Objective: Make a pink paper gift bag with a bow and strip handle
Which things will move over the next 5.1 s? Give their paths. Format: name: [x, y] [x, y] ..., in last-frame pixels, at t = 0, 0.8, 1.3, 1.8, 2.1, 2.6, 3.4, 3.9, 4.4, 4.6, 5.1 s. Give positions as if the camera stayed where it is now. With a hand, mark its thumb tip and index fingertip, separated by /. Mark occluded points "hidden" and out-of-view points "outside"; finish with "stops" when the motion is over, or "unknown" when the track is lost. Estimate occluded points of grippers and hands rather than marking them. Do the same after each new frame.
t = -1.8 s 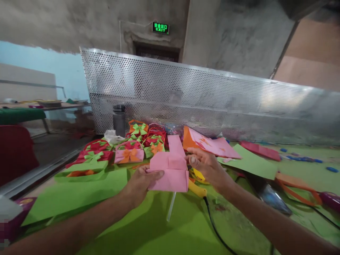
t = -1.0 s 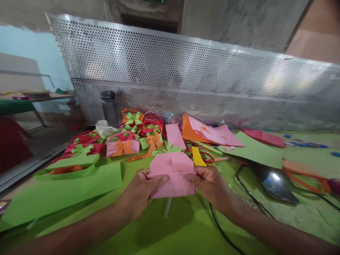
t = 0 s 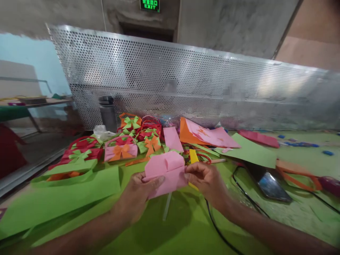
folded pink paper bag: [166, 174] [170, 177] [173, 185] [174, 194] [175, 193] [174, 192] [171, 187] [177, 189] [177, 199] [176, 200] [176, 188]
left hand: [168, 178]/[170, 172] [169, 181]/[169, 177] [172, 185]/[173, 181] [167, 186]/[169, 177] [164, 187]/[164, 183] [159, 174]/[170, 172] [168, 179]/[165, 184] [172, 187]/[172, 188] [174, 189]/[175, 198] [174, 191]/[177, 198] [167, 182]/[164, 185]
right hand: [184, 175]/[185, 176] [184, 179]/[193, 186] [181, 187]/[179, 187] [184, 182]/[178, 180] [186, 182]/[182, 186] [190, 183]/[184, 189] [187, 177]/[187, 180] [183, 184]/[183, 189] [181, 188]/[182, 197] [176, 190]/[177, 200] [187, 182]/[186, 188]

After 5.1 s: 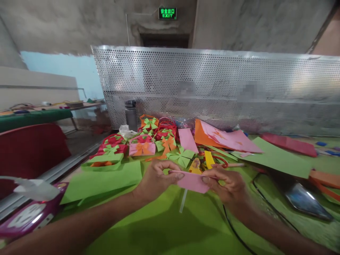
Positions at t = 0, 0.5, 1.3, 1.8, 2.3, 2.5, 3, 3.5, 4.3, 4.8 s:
folded pink paper bag: [192, 182] [192, 182] [192, 192] [196, 192] [196, 189] [195, 187] [193, 189] [192, 195] [189, 188] [190, 191]
left hand: [185, 176]/[182, 179] [184, 174]/[181, 177] [190, 186]/[194, 196] [186, 184]/[190, 187] [186, 181]/[190, 188] [191, 184]/[194, 182] [183, 179]/[185, 185] [187, 183]/[184, 196] [180, 180]/[179, 189] [183, 182]/[181, 195]
right hand: [203, 179]/[202, 184] [201, 177]/[200, 182] [194, 186]/[200, 198] [199, 185]/[203, 196] [201, 183]/[202, 193] [199, 181]/[205, 195] [200, 182]/[198, 190] [197, 186]/[195, 195] [201, 182]/[200, 189] [198, 184]/[196, 192]

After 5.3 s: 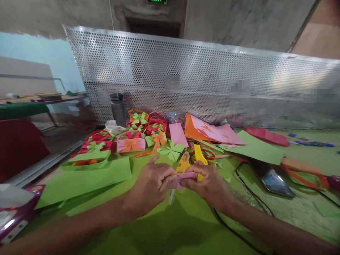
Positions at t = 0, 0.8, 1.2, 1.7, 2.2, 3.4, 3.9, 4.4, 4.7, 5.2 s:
folded pink paper bag: [181, 180] [185, 180] [181, 173] [181, 173] [178, 168] [169, 157] [171, 159] [170, 158] [170, 160] [169, 168]
left hand: [175, 174]/[174, 182] [177, 179]/[176, 187] [173, 173]/[167, 180] [177, 178]/[172, 177] [168, 160]/[171, 166] [153, 149]/[163, 154] [156, 150]/[160, 153] [161, 159]/[160, 152] [161, 165]/[160, 155] [166, 164]/[168, 167]
right hand: [182, 180]/[186, 184] [181, 181]/[185, 188] [188, 171]/[190, 175] [186, 172]/[190, 175] [192, 164]/[191, 173] [182, 156]/[186, 167] [180, 162]/[186, 172] [182, 157]/[190, 168] [184, 156]/[187, 164] [179, 163]/[183, 171]

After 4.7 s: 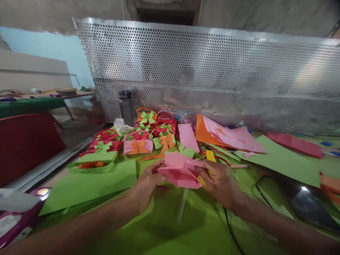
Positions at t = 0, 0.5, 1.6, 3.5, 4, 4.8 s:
folded pink paper bag: [181, 171] [179, 181] [169, 175] [169, 147] [168, 150] [168, 150]
left hand: [170, 176]/[169, 162] [176, 176]/[178, 179] [169, 167]/[170, 167] [166, 142]/[165, 145] [165, 142]/[166, 133] [196, 170]/[194, 159]
right hand: [197, 167]/[201, 177] [191, 175]/[196, 184] [189, 178]/[185, 178] [194, 172]/[191, 176] [196, 144]/[196, 140] [200, 133]/[198, 126]

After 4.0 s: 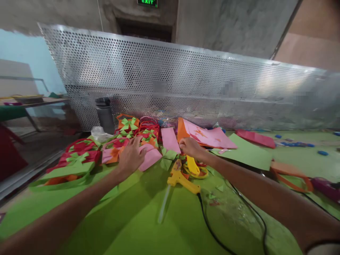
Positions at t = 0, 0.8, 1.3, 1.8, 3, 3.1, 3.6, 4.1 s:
pink paper strip: [170, 140] [171, 138] [160, 169] [146, 169] [150, 170] [150, 170] [149, 166] hidden
yellow hot glue gun: [181, 178] [181, 178] [181, 178] [178, 175] [195, 159] [189, 167] [189, 174] [193, 171]
left hand: [146, 147]/[147, 139] [172, 169]/[171, 160] [150, 174]/[167, 161] [134, 164]/[142, 151] [140, 168]/[146, 156] stops
right hand: [177, 146]/[178, 142] [178, 136]/[176, 130] [176, 189]/[176, 178] [187, 186]/[182, 173] [203, 169]/[200, 162] [199, 175]/[195, 168] [200, 184]/[198, 180] [184, 180]/[184, 159]

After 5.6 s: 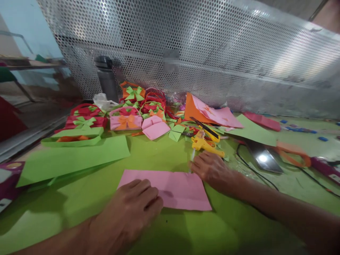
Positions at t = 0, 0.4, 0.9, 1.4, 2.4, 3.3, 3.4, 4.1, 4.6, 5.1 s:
pink paper strip: [166, 189] [153, 181] [153, 176] [158, 187] [151, 189] [150, 186] [150, 187] [152, 194] [142, 202] [144, 203]
left hand: [155, 200]/[159, 207] [147, 194]/[149, 201] [142, 187]/[146, 194] [141, 184]/[131, 198] [157, 218]/[174, 199] [153, 215]/[171, 192] [154, 214]/[170, 193] [159, 221]/[173, 200] [158, 215]/[169, 199] unknown
right hand: [197, 166]/[195, 170] [200, 159]/[195, 160] [177, 184]/[181, 191] [174, 183]/[184, 191] [178, 179]/[182, 186] [182, 179]/[181, 187] [180, 178]/[181, 186] [177, 180]/[186, 187] [173, 184]/[181, 192] [181, 182]/[185, 190]

